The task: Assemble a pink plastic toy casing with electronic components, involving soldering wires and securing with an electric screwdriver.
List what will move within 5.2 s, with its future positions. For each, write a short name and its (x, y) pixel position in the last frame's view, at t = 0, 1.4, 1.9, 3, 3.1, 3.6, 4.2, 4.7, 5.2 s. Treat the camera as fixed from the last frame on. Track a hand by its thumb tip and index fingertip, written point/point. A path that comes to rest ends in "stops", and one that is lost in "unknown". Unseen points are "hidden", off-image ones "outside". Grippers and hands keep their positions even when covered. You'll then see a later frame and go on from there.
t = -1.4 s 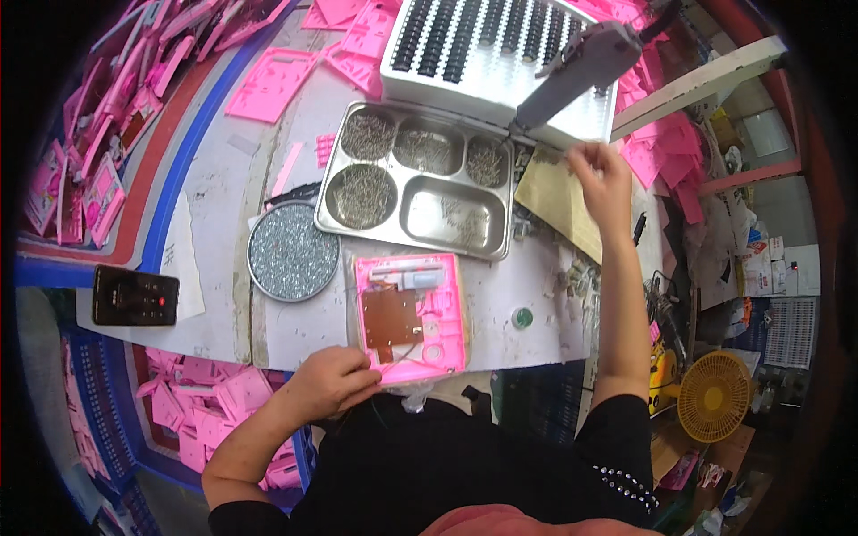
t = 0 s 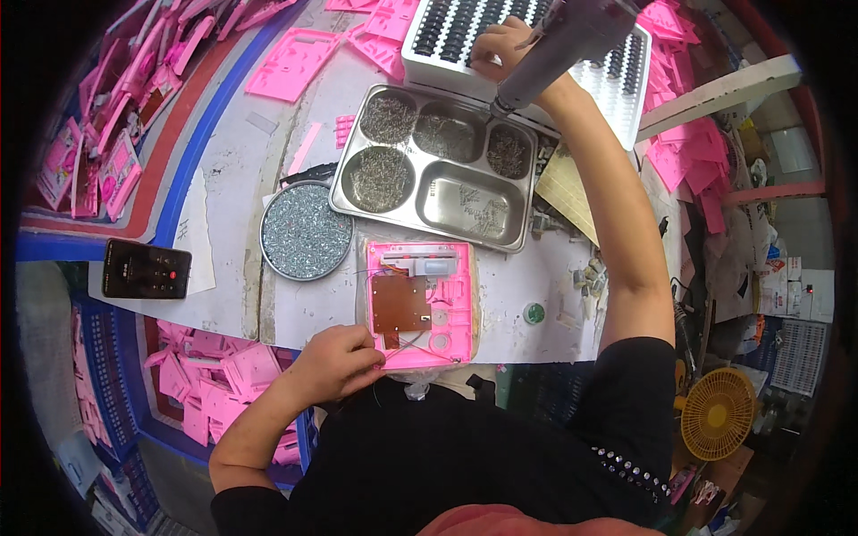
translucent white plastic latch: hidden (562, 281) (562, 270) (462, 343) (467, 353) (528, 328) (513, 318) (481, 320) (458, 314)
left hand: (379, 375)/(378, 362) (378, 371)/(378, 360) (388, 284)/(391, 269) (431, 338)/(445, 341) (441, 343)/(451, 348) (435, 316)/(439, 308) (447, 316)/(441, 310) (422, 302)/(422, 294) (420, 303)/(418, 298)
right hand: (479, 60)/(479, 54) (506, 330)/(508, 308) (558, 280)/(564, 264) (471, 359)/(467, 337) (473, 366)/(470, 346) (522, 344)/(526, 317) (508, 333)/(515, 311) (481, 333)/(485, 312) (469, 327)/(466, 305)

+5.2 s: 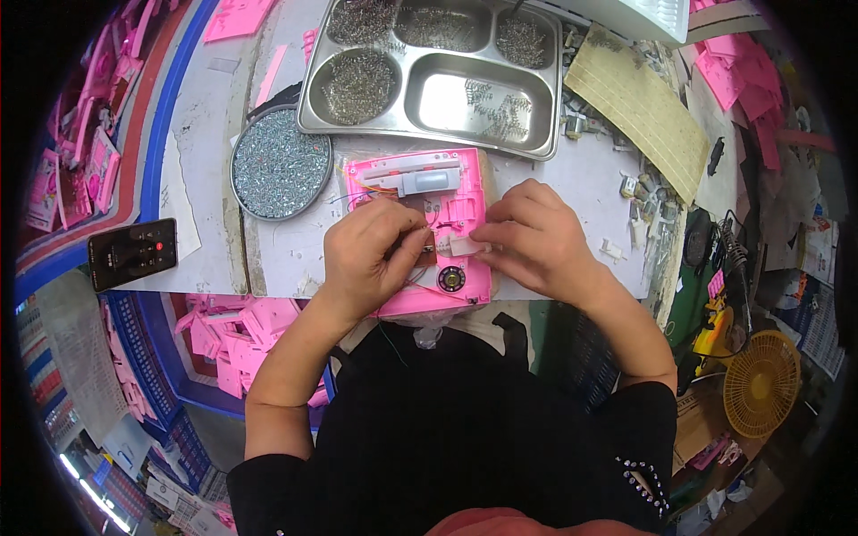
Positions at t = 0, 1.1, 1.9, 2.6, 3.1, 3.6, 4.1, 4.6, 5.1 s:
small silver motor: hidden hidden (666, 228) (590, 239) (582, 234) (469, 271) (449, 287) (444, 298) (443, 289)
left hand: (422, 232)/(418, 226) (511, 220)/(509, 210) (622, 54)/(619, 47) (642, 144)/(641, 135) (424, 288)/(435, 280) (433, 298)/(433, 258) (431, 304)/(420, 278) (424, 308)/(411, 301) (422, 294)/(411, 283)
right hand: (488, 259)/(481, 233) (556, 223)/(568, 208) (654, 243)/(674, 206) (589, 256)/(589, 225) (585, 241)/(579, 211) (468, 296)/(453, 242) (452, 302)/(437, 253) (435, 313)/(428, 282) (454, 305)/(434, 274)

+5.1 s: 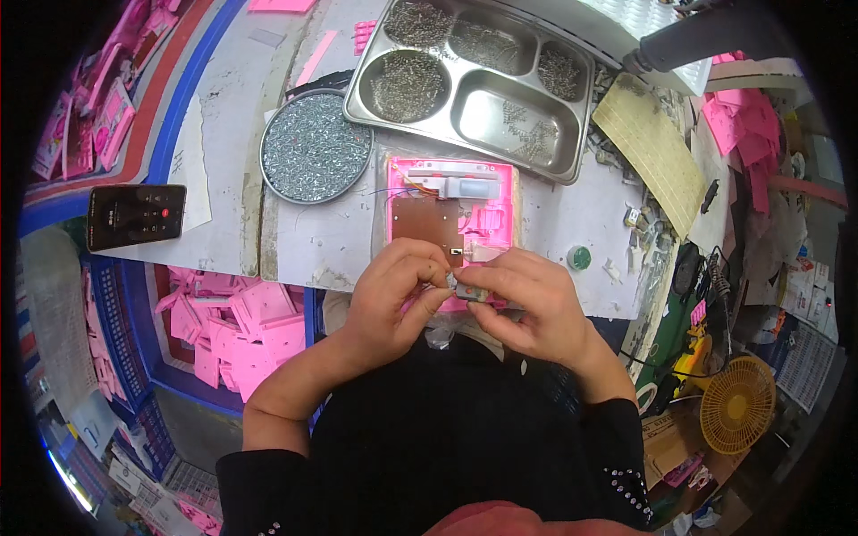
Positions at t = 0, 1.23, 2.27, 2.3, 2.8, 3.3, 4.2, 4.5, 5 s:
small silver motor: (471, 291) (563, 239) (494, 220) (493, 221) (494, 218) hidden hidden hidden hidden
left hand: (447, 294)/(441, 282) (482, 251)/(483, 243) (453, 272)/(460, 262) (453, 272)/(460, 262) (448, 277)/(451, 267) (399, 245)/(396, 233) (409, 236)/(406, 219) (439, 227)/(443, 209) (423, 222)/(422, 209)
right hand: (477, 307)/(467, 274) (557, 254)/(564, 225) (500, 232)/(499, 212) (500, 232)/(498, 213) (513, 225)/(517, 216) (449, 196)/(435, 175) (468, 246)/(462, 232) (446, 262)/(445, 251) (459, 214)/(448, 198)

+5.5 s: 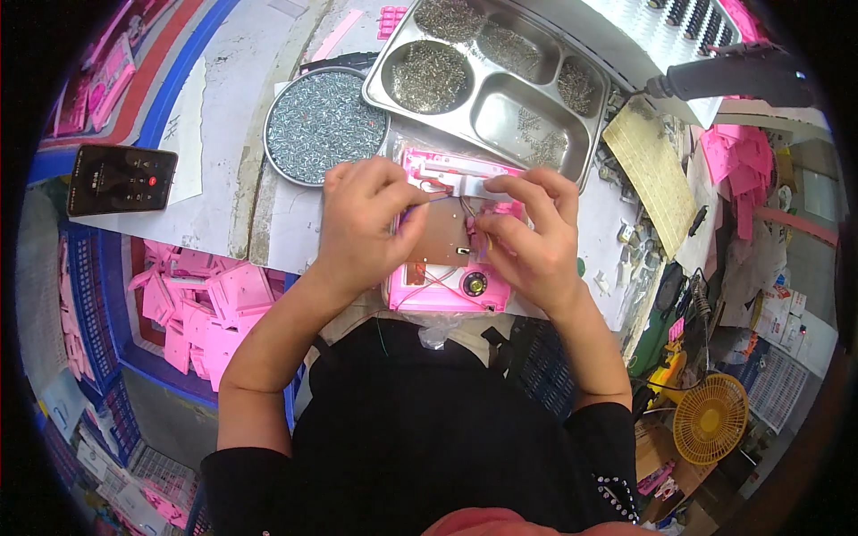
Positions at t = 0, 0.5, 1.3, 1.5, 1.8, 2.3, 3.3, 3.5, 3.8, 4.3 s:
black soldering iron: hidden hidden hidden (700, 349) (698, 378) (574, 310) (572, 302) (572, 304) (579, 301) (571, 292)
left hand: (419, 209)/(419, 202) (493, 237)/(506, 222) (470, 229)/(488, 218) (487, 229)/(497, 218) (488, 234)/(490, 227) (483, 234)/(484, 231) (487, 234)/(485, 230) (488, 233)/(486, 230) (488, 232)/(489, 226) (491, 228)/(494, 216)
right hand: (488, 233)/(489, 222) (506, 239)/(514, 229) (679, 353)/(679, 342) (697, 335)/(696, 330) (699, 384)/(696, 380) (544, 305)/(566, 289) (544, 300)/(564, 283) (544, 302)/(565, 283) (552, 300)/(573, 279) (539, 288)/(560, 267)

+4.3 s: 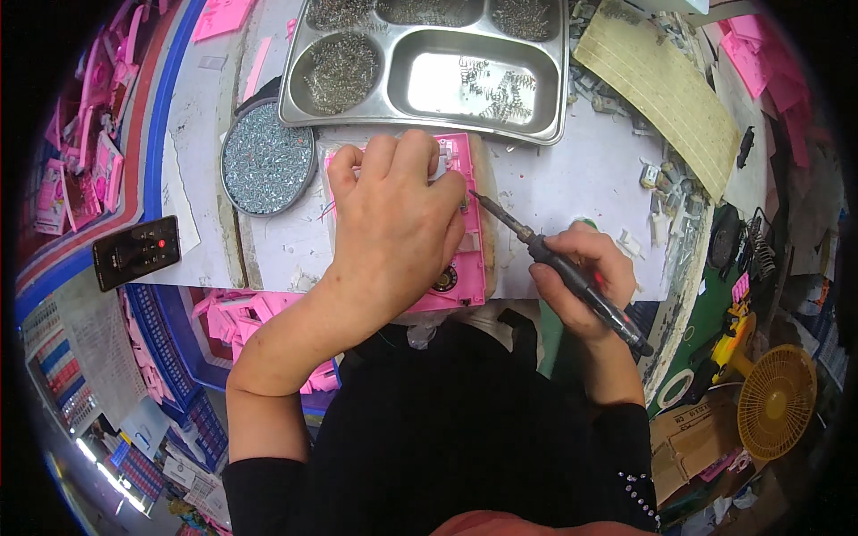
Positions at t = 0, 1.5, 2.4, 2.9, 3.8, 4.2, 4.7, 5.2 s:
black soldering iron: (563, 271) (568, 279) (595, 267) (568, 248) (436, 159) (438, 154) (440, 154) (480, 202)
left hand: (448, 210)/(446, 197) (449, 204)/(441, 195) (361, 228)/(336, 173) (373, 208)/(365, 196) (398, 182)/(398, 170) (388, 180)/(392, 168) (395, 188)/(399, 179) (401, 209)/(393, 202)
right hand: (526, 269)/(546, 240) (537, 272)/(558, 249) (566, 262)/(591, 240) (533, 243)/(564, 200) (412, 180)/(421, 100) (412, 173)/(418, 97) (413, 178)/(413, 99) (456, 220)/(460, 159)

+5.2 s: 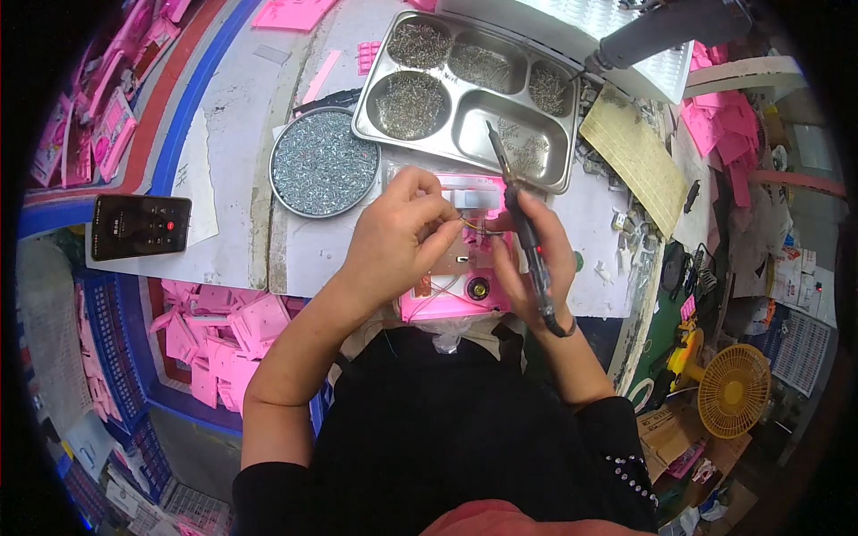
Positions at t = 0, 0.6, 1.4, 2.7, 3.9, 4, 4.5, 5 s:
black soldering iron: (524, 228) (517, 226) (508, 223) (544, 274) (514, 213) (514, 213) (519, 208) (551, 232)
right hand: (494, 242)/(515, 195) (485, 234)/(507, 194) (477, 231)/(498, 189) (519, 273)/(538, 258) (482, 226)/(498, 176) (482, 222)/(498, 174) (486, 222)/(504, 175) (517, 238)/(540, 198)

